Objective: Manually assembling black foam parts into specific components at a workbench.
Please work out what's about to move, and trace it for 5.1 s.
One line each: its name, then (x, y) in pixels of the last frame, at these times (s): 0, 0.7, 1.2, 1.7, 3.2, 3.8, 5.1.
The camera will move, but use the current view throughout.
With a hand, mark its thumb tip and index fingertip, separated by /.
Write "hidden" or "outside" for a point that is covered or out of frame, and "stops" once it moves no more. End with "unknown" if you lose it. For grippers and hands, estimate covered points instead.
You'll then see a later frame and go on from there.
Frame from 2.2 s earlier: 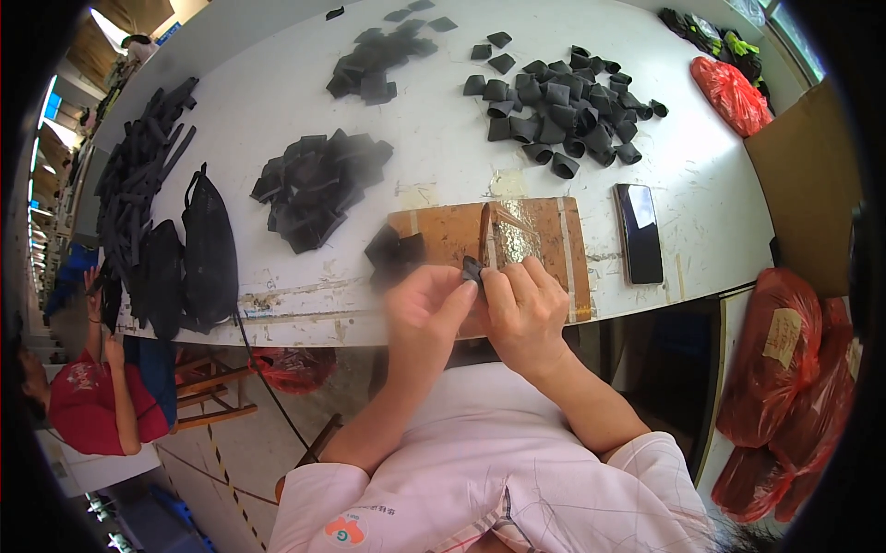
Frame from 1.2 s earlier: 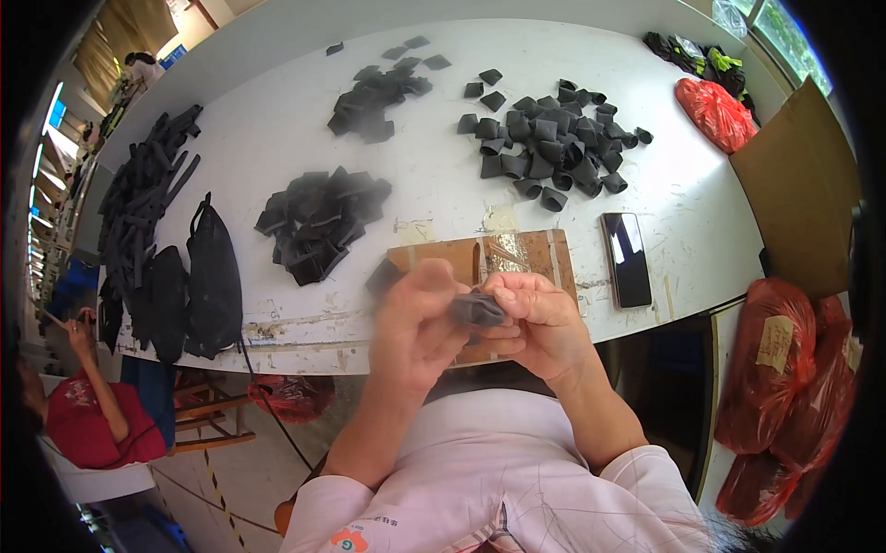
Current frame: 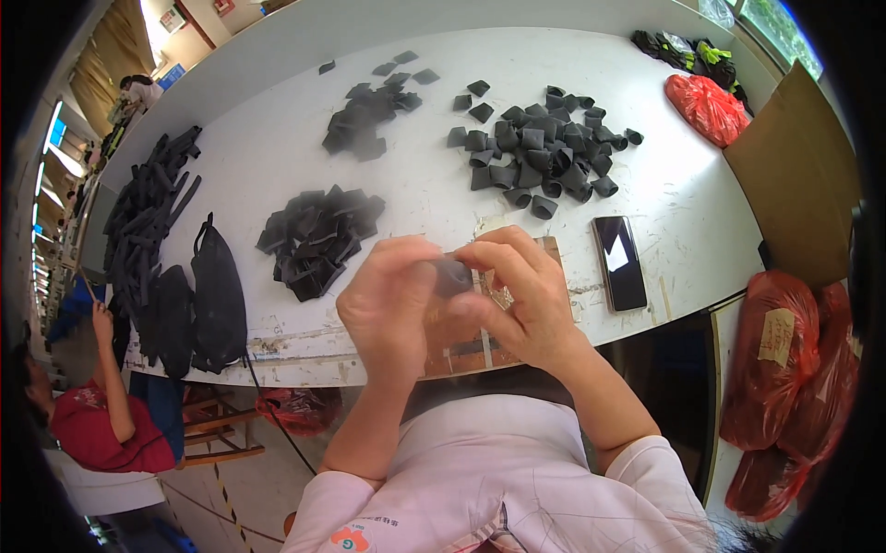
small black foam sleeve: (450, 275) (452, 270) (461, 269) (445, 274) (460, 308) (491, 309) hidden
left hand: (429, 268)/(434, 249) (437, 274)/(438, 260) (450, 276)/(447, 259) (426, 260)/(432, 257) (456, 331)/(451, 326) (469, 345)/(461, 342) outside/(682, 549)
right hand: (458, 284)/(468, 258) (461, 294)/(464, 267) (467, 288)/(474, 274) (454, 289)/(455, 268) (482, 322)/(487, 327) (513, 313)/(510, 305) (437, 394)/(436, 391)

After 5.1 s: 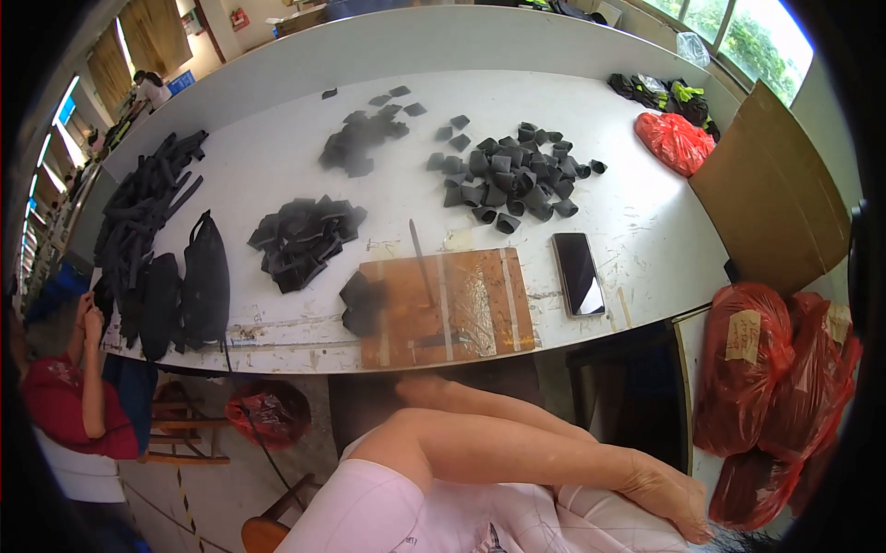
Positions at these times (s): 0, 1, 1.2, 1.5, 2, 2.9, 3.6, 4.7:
small black foam sleeve: hidden (368, 289) (370, 287) (357, 273) (437, 313) (437, 312) (438, 319) (443, 316)
left hand: (704, 538)/(663, 541) (356, 304)/(352, 303) (356, 298)/(351, 296) (337, 284)/(334, 283) (397, 302)/(398, 306) (434, 317)/(428, 312) (423, 312)/(425, 312) (426, 314)/(423, 309)
right hand: (406, 401)/(405, 399) (432, 374)/(432, 372) (428, 365)/(426, 362) (421, 344)/(420, 340) (432, 321)/(435, 301) (435, 319)/(439, 305) (441, 310)/(446, 309) (454, 300)/(456, 315)

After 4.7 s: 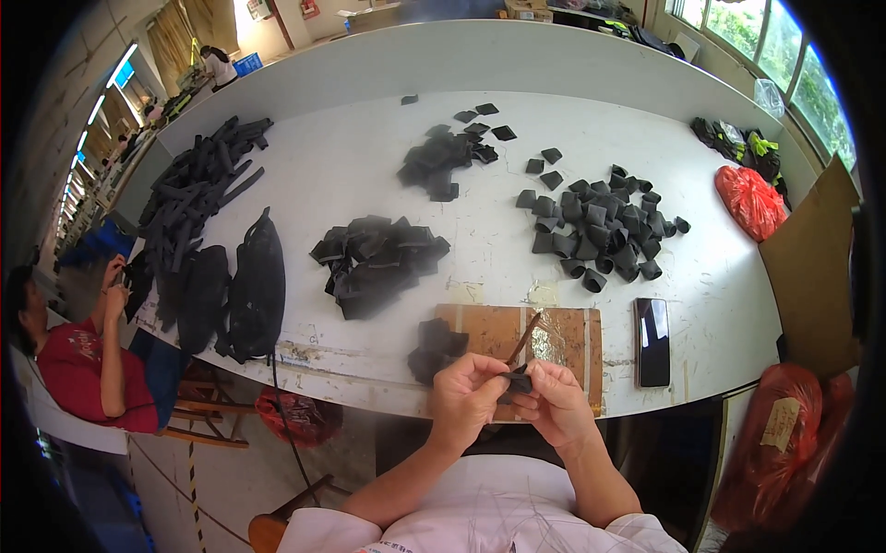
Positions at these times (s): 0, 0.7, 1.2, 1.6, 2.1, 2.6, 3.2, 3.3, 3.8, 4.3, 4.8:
small black foam sleeve: (516, 380) (517, 340) (523, 329) (503, 330) (570, 310) (537, 360) (571, 321) (619, 257) hidden hidden hidden
small black foam sleeve: hidden hidden hidden hidden hidden hidden (430, 334) (435, 331) (487, 365) (510, 379) (516, 374)
left hand: (500, 377)/(498, 373) (499, 329)/(507, 314) (510, 322)/(514, 309) (471, 328)/(482, 319) (489, 346)/(479, 309) (524, 371)/(519, 369) (475, 366)/(466, 358) (437, 339)/(423, 326) (465, 375)/(469, 370) (495, 383)/(498, 377) (508, 373)/(505, 367)
right hand: (534, 372)/(533, 386) (536, 310)/(527, 330) (512, 351)/(531, 316) (517, 343)/(531, 333) (575, 337)/(574, 356) (549, 382)/(556, 389) (593, 321)/(591, 307) (629, 280)/(629, 258) (498, 376)/(485, 387) (513, 373)/(502, 372) (521, 373)/(524, 367)

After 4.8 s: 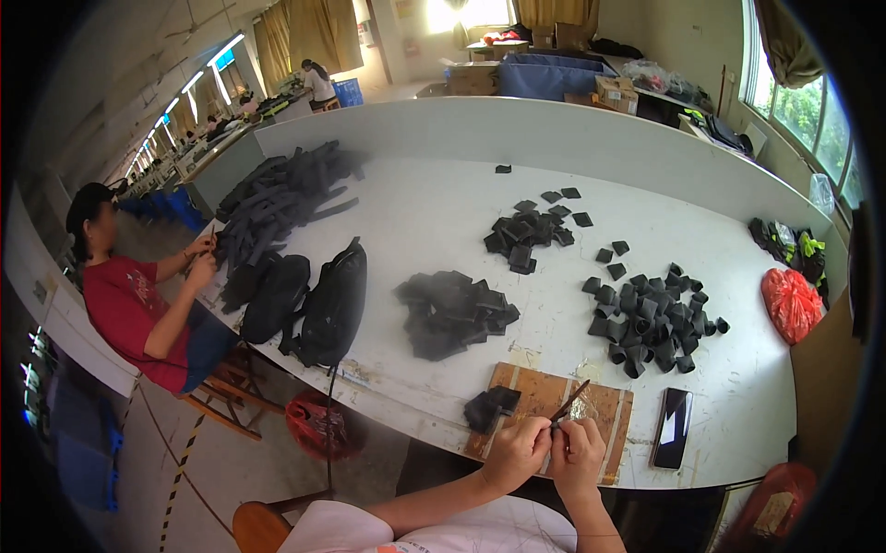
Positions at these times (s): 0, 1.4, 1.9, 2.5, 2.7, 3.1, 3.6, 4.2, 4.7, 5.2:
small black foam sleeve: (555, 430) (571, 402) (578, 389) (564, 393) (562, 389) (557, 396) hidden hidden hidden hidden
small black foam sleeve: hidden hidden hidden hidden hidden hidden (503, 405) (537, 405) (545, 431) (562, 395)
left hand: (548, 430)/(547, 424) (551, 389)/(560, 382) (570, 389)/(575, 371) (538, 384)/(535, 387) (535, 383)/(531, 386) (536, 395)/(532, 394) (499, 419)/(505, 400) (520, 412)/(519, 408) (537, 432)/(538, 419) (542, 386)/(553, 379)
right hand: (558, 433)/(562, 427) (580, 383)/(573, 405) (582, 381)/(578, 388) (572, 413)/(576, 391) (569, 412)/(575, 391) (568, 412)/(571, 393) (612, 391)/(597, 402) (535, 435)/(545, 426) (553, 432)/(555, 425) (581, 373)/(573, 396)

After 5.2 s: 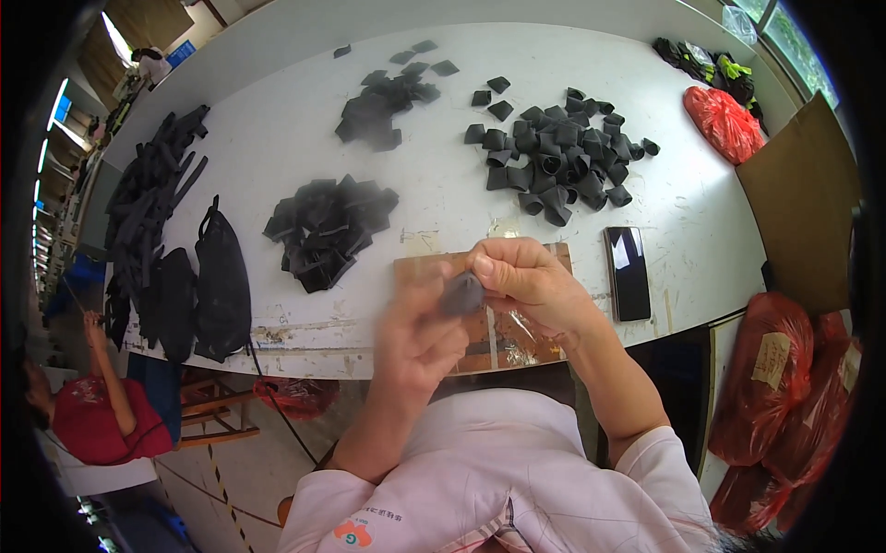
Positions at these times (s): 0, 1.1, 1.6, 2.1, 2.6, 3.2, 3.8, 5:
small black foam sleeve: (461, 294) (457, 282) (461, 283) (463, 296) (481, 281) hidden hidden hidden
small black foam sleeve: hidden hidden hidden hidden hidden hidden (422, 322) (463, 283)
left hand: (432, 291)/(444, 277) (446, 279)/(445, 258) (431, 277)/(434, 269) (431, 299)/(434, 286) (469, 284)/(468, 274) (418, 305)/(399, 307) (406, 319)/(409, 317) (432, 280)/(442, 265)
right hand: (472, 262)/(475, 292) (457, 320)/(474, 272) (478, 303)/(479, 267) (491, 294)/(493, 287) (490, 294)/(488, 276) (491, 321)/(485, 332) (446, 344)/(448, 339) (480, 252)/(485, 288)

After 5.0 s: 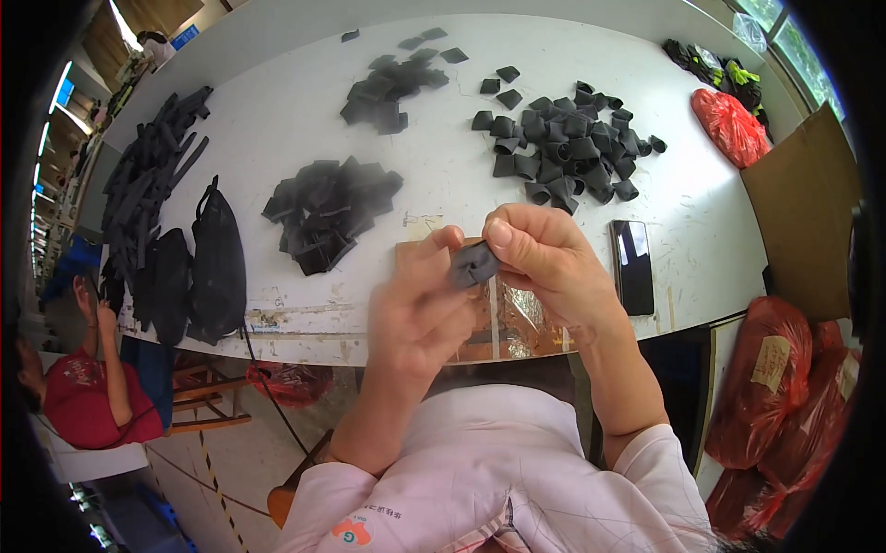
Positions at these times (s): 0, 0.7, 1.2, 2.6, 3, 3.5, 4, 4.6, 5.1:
left hand: (438, 261)/(450, 246) (472, 258)/(482, 239) (470, 261)/(470, 251) (446, 259)/(446, 254) (441, 263)/(439, 261) (444, 256)/(443, 254) (412, 303)/(387, 279) (404, 307)/(399, 305) (407, 306)/(405, 304)
right hand: (492, 232)/(495, 271) (483, 287)/(492, 253) (485, 287)/(493, 256) (481, 286)/(487, 263) (482, 284)/(488, 269) (486, 286)/(490, 271) (559, 238)/(535, 250) (462, 339)/(463, 349) (450, 341)/(453, 341)

